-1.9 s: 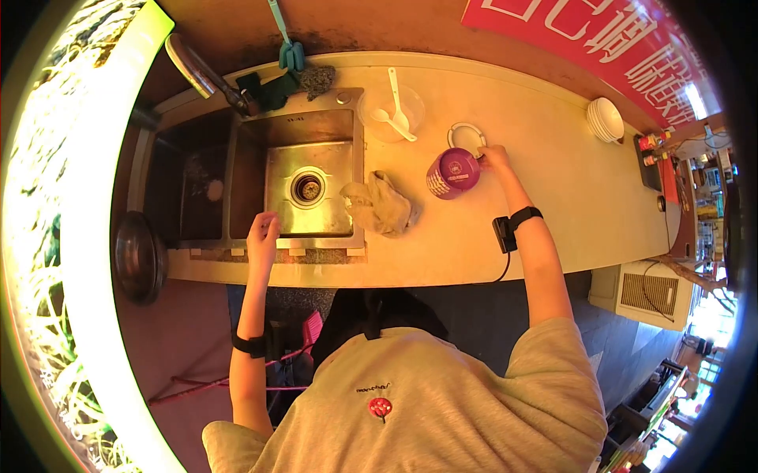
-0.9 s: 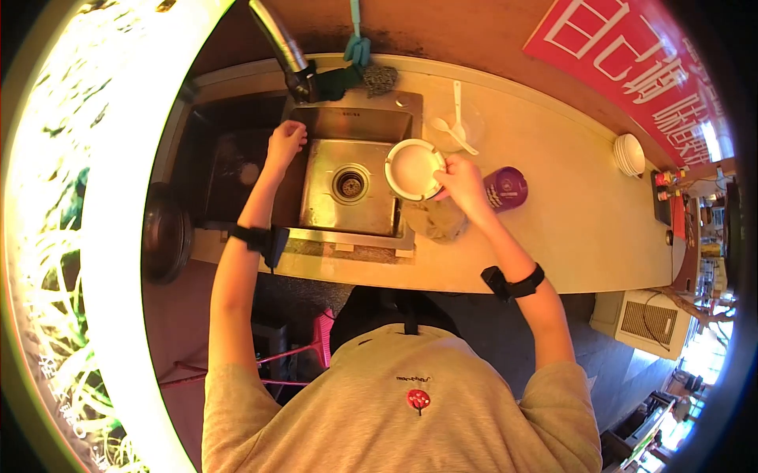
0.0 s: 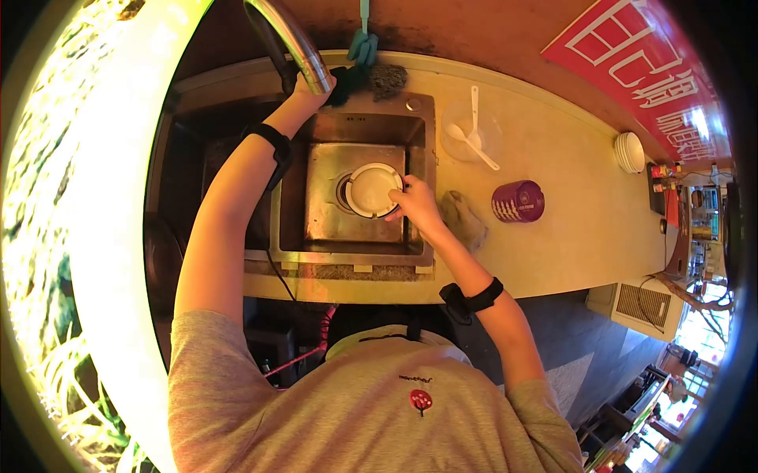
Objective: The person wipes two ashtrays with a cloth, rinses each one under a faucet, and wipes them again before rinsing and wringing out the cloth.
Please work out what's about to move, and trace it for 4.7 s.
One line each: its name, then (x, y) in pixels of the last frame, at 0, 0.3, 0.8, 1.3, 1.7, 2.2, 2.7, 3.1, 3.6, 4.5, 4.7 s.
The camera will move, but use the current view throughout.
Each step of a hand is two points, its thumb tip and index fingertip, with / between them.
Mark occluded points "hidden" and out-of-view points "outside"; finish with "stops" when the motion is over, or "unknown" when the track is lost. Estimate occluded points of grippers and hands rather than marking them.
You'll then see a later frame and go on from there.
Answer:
white ceramic ashtray: (374, 190) (374, 187) (372, 183) (370, 182) (359, 176) (353, 188) (346, 177) (347, 175) (350, 178) (356, 189) (357, 193)
left hand: (327, 81)/(323, 75) (330, 83)/(324, 76) (328, 87)/(332, 87) (330, 89)/(333, 90) (322, 93)/(311, 89) (327, 183)/(320, 174) (352, 205)/(356, 180) (346, 202)/(346, 192) (349, 177)/(347, 174) (341, 171)/(348, 171) (348, 177)/(350, 177)
right hand: (389, 192)/(392, 186) (388, 188)/(390, 185) (387, 186)/(387, 180) (384, 186)/(383, 181) (373, 179)/(369, 175) (360, 177)/(360, 176) (357, 174)/(354, 177) (360, 172)/(357, 174) (361, 155)/(353, 164) (363, 165)/(358, 175) (353, 167)/(354, 177)

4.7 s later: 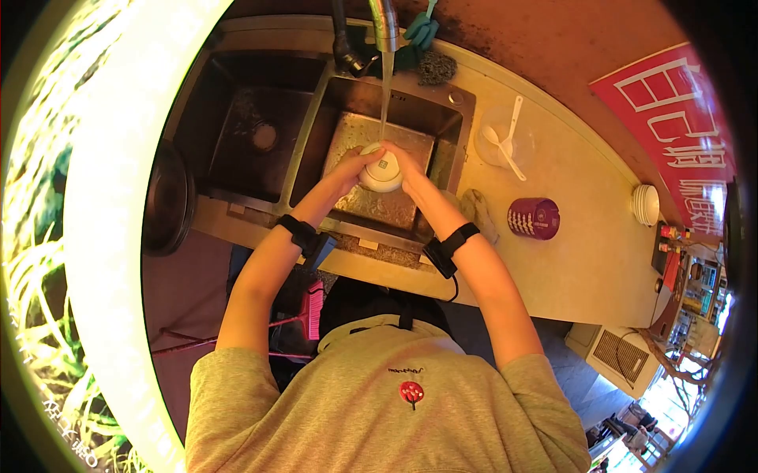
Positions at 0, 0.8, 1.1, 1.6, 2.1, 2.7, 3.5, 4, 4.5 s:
white ceramic ashtray: (381, 168) (372, 152) (381, 152) (374, 161) (368, 153) (378, 157) (383, 150) (387, 147) (380, 159)
gray-beige cleaning cloth: (477, 209) (453, 217) (453, 205) (385, 151) (398, 167) (423, 178) (475, 203) stops
left hand: (379, 149)/(379, 150) (365, 141)/(381, 134) (367, 128)/(385, 120) (369, 136)/(392, 138) (357, 131)/(359, 123) (379, 144)/(382, 136) (382, 165)/(390, 152) (374, 167)/(366, 155) (366, 146)/(359, 144)
right hand: (384, 141)/(382, 152) (451, 205)/(468, 183) (458, 193)/(465, 179) (373, 153)/(378, 138) (389, 147)/(399, 138) (420, 159)/(427, 151) (391, 141)/(387, 133) (395, 137)/(398, 130) (391, 151)/(390, 140)

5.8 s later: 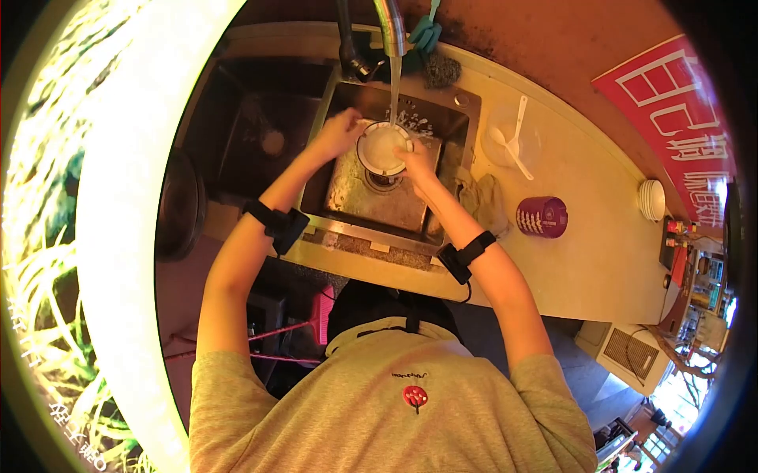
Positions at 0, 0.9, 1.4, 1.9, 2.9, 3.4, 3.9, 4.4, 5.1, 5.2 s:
white ceramic ashtray: (384, 148) (396, 151) (377, 157) (382, 166) (394, 160) (480, 127) (567, 110) (520, 98) (501, 95) (501, 96)
left hand: (359, 132)/(360, 119) (383, 126)/(380, 117) (375, 165)/(383, 148) (351, 167)/(366, 144) (374, 161)/(371, 161) (388, 154)/(396, 165) (386, 166)/(390, 172) (385, 176)/(389, 179) (380, 186)/(383, 188) (380, 187)/(383, 189)
right hand: (396, 149)/(399, 142) (407, 145)/(415, 136) (400, 166)/(390, 149) (408, 179)/(402, 149) (409, 165)/(413, 166) (493, 137)/(483, 152) (569, 116)/(568, 121) (524, 106)/(526, 111) (505, 104)/(505, 107) (506, 106)/(505, 108)

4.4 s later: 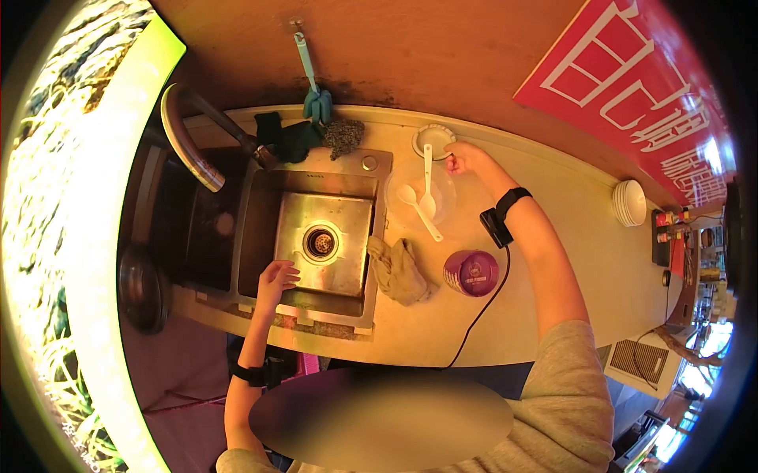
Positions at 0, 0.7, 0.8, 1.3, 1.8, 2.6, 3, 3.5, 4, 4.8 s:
white ceramic ashtray: (434, 142) (416, 143) (416, 144) (417, 146) (417, 146) (417, 146) (417, 146) (417, 146) (417, 146) hidden
purple printed container: (470, 272) (470, 272) (470, 272) (470, 272) (470, 272) (478, 272) (491, 279) (505, 180) (430, 114) (419, 129)
left hand: (286, 264)/(293, 265) (283, 273)/(290, 273) (283, 274)/(290, 274) (335, 270)/(343, 270) (462, 257)/(451, 255) (460, 248)/(459, 257) (479, 258)/(473, 262) (479, 157)/(486, 163) (408, 90)/(417, 102) (401, 101)/(414, 116)
right hand: (442, 149)/(446, 154) (425, 151)/(425, 153) (426, 152)/(426, 154) (455, 126)/(461, 140) (507, 269)/(503, 259) (492, 273)/(485, 265) (509, 278)/(498, 268) (527, 174)/(509, 164) (439, 106)/(439, 105) (425, 118)/(426, 120)

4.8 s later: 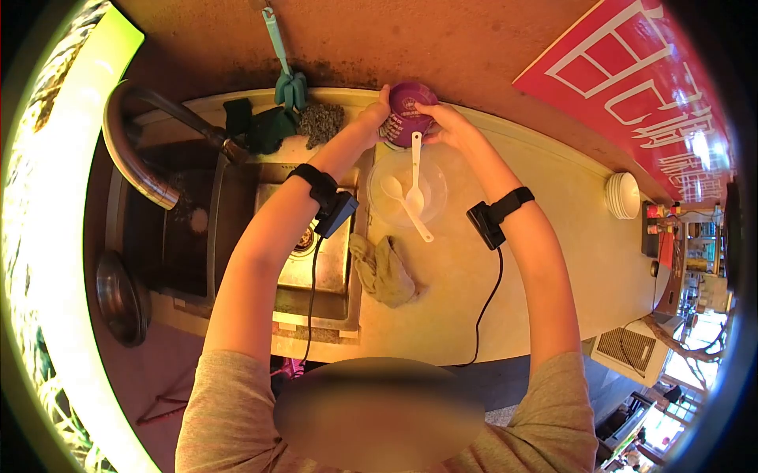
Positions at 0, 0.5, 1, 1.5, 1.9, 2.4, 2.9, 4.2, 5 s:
gray-beige cleaning cloth: (383, 271) (383, 271) (383, 271) (383, 271) (376, 288) (483, 291) (469, 245) (385, 214) (380, 295)
clear plastic bowl with two white spoons: (406, 189) (406, 189) (406, 189) (406, 189) (406, 189) (408, 193) (389, 212) (290, 270) (401, 212)
left hand: (388, 83)/(402, 99) (389, 89)/(398, 108) (369, 84)/(368, 100) (292, 245)/(295, 238) (357, 216)/(357, 217) (391, 212)/(381, 205) (356, 240)/(359, 236) (263, 297)/(270, 293) (374, 227)/(368, 224)
right hand: (414, 103)/(415, 104) (416, 108)/(415, 109) (423, 101)/(427, 111) (384, 296)/(389, 277) (374, 302)/(365, 286) (469, 302)/(487, 281) (474, 240)/(483, 220) (384, 221)/(373, 203) (377, 301)/(368, 285)

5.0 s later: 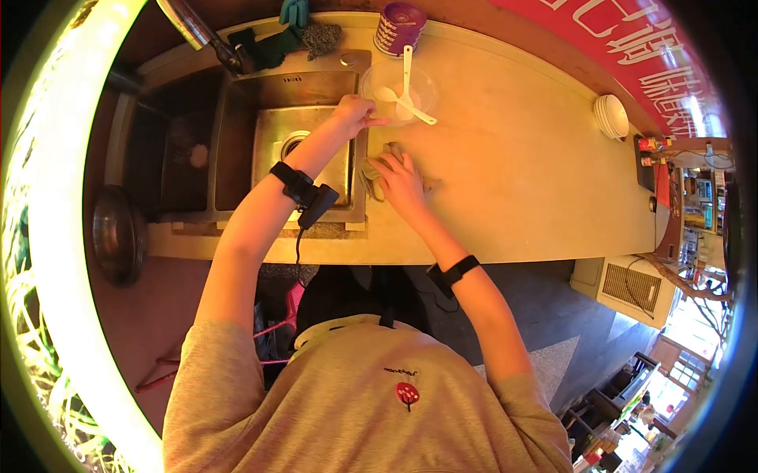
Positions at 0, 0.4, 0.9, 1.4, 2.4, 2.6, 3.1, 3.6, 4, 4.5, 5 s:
gray-beige cleaning cloth: (385, 175) (389, 225) (273, 228) (262, 169) (247, 152) (243, 154) (225, 126) (235, 133) (226, 127) (235, 139) (247, 117)
metal faucet handle: (240, 56) (240, 56) (240, 56) (240, 56) (236, 54) (238, 61) (236, 62) (232, 61) (229, 61) (221, 61) (217, 59)
left hand: (375, 106)/(369, 103) (368, 105)/(365, 108) (212, 181)/(220, 181) (248, 163)/(256, 161) (236, 109)/(245, 118) (239, 110)/(242, 119) (243, 74)/(234, 79) (246, 75)/(249, 80) (237, 71)/(243, 77) (248, 87)/(247, 84) (243, 113)/(242, 109)
right hand: (383, 181)/(372, 162) (381, 244)/(373, 217) (278, 244)/(270, 227) (262, 142)/(265, 144) (236, 61)/(230, 52) (241, 63)/(243, 57) (240, 65)/(239, 59) (238, 69)/(238, 64) (240, 70)/(239, 65) (235, 62)/(233, 57) (239, 89)/(241, 94)

